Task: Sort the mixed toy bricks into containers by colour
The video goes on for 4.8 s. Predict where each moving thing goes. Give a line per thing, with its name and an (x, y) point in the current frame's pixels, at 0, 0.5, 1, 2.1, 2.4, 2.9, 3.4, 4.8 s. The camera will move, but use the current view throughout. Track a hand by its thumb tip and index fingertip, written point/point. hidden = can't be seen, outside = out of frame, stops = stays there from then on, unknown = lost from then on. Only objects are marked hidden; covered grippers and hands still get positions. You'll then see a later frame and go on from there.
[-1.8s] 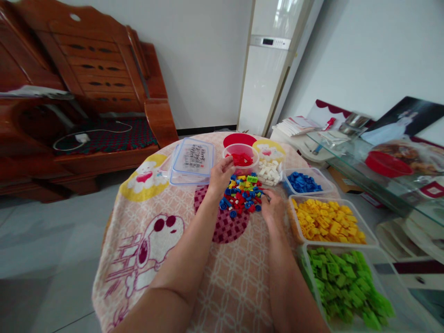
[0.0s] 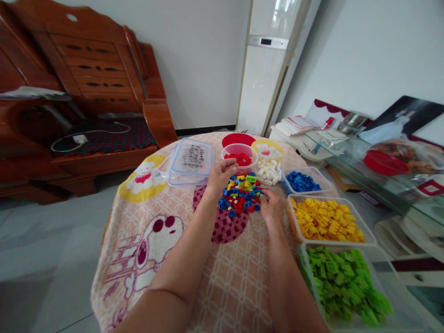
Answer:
left hand: (238, 169)/(238, 163) (242, 202)/(245, 196) (238, 180)/(239, 180) (223, 209)/(227, 189) (235, 197)/(236, 184) (227, 185)/(230, 185) (235, 196)/(238, 194) (239, 176)/(239, 175)

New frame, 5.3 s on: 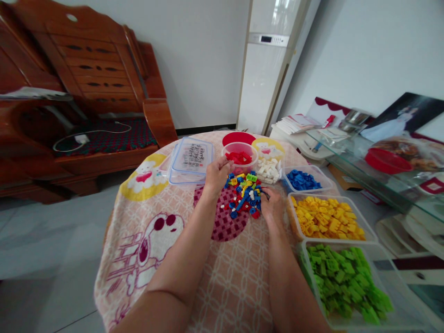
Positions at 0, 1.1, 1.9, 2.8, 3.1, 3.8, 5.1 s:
long blue brick: hidden hidden hidden hidden hidden (262, 189) (290, 174)
left hand: (232, 164)/(233, 158) (237, 199)/(239, 199) (239, 166)/(236, 156) (233, 193)/(239, 189) (235, 187)/(239, 186) (234, 185)/(235, 187) (232, 184)/(233, 186)
right hand: (263, 194)/(257, 190) (263, 194)/(258, 189) (263, 194)/(258, 189) (263, 194)/(258, 189) (264, 194)/(259, 189) (268, 194)/(263, 191) (291, 182)/(293, 177)

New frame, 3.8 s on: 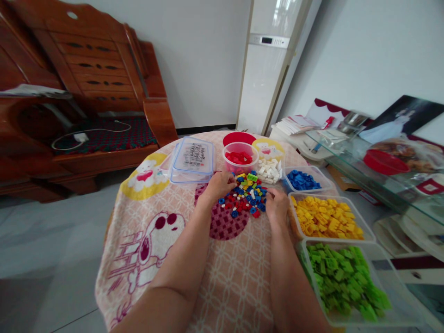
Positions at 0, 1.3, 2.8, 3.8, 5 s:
long blue brick: (262, 189) (290, 174) hidden hidden hidden
right hand: (268, 194)/(263, 190) (291, 182)/(293, 177) (307, 180)/(300, 176) (272, 186)/(267, 184) (266, 180)/(265, 179)

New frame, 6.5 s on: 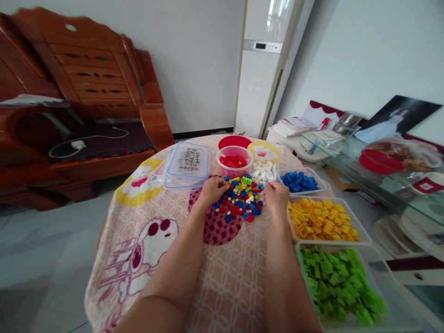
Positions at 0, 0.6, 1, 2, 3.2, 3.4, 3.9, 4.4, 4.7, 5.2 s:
thin blue brick: hidden hidden (260, 187) (281, 183) hidden hidden hidden hidden hidden hidden
small blue brick: hidden hidden hidden hidden (264, 182) (279, 181) (284, 177) hidden hidden hidden
small blue brick: hidden hidden hidden hidden hidden hidden hidden (260, 195) (269, 186) (278, 187)
right hand: (266, 183)/(260, 185) (280, 183)/(277, 177) (262, 188)/(258, 187) (278, 184)/(278, 177) (265, 185)/(264, 182) (279, 183)/(283, 178) (284, 184)/(287, 175) (262, 196)/(258, 195) (267, 187)/(267, 184) (288, 187)/(293, 177)

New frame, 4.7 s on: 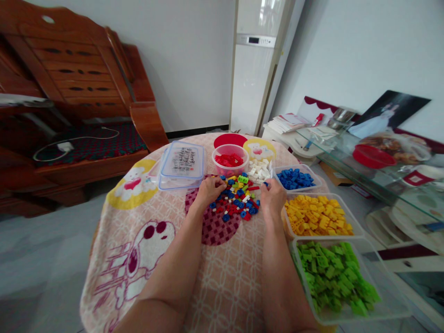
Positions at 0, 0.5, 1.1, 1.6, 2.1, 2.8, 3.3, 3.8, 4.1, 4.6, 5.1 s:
small blue brick: (266, 184) (275, 184) hidden hidden hidden hidden hidden hidden hidden hidden hidden
right hand: (264, 185)/(264, 182) (284, 184)/(289, 174) (261, 193)/(260, 193) (262, 191)/(261, 193) (261, 193)/(260, 195) (278, 183)/(278, 178) (257, 199)/(255, 204) (260, 196)/(255, 195) (277, 185)/(274, 179) (277, 182)/(274, 176) (241, 191)/(240, 187)

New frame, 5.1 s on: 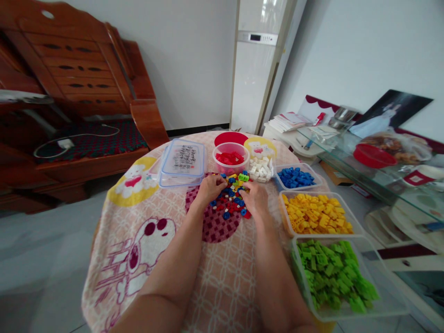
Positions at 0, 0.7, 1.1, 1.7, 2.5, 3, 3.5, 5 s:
small blue brick: (242, 189) (274, 176) (281, 176) hidden hidden hidden hidden hidden
small blue brick: hidden hidden hidden hidden (249, 203) (278, 181) hidden hidden
right hand: (242, 190)/(240, 186) (276, 178)/(276, 175) (283, 180)/(286, 175) (248, 203)/(248, 202) (251, 201)/(252, 205) (286, 179)/(289, 174) unknown

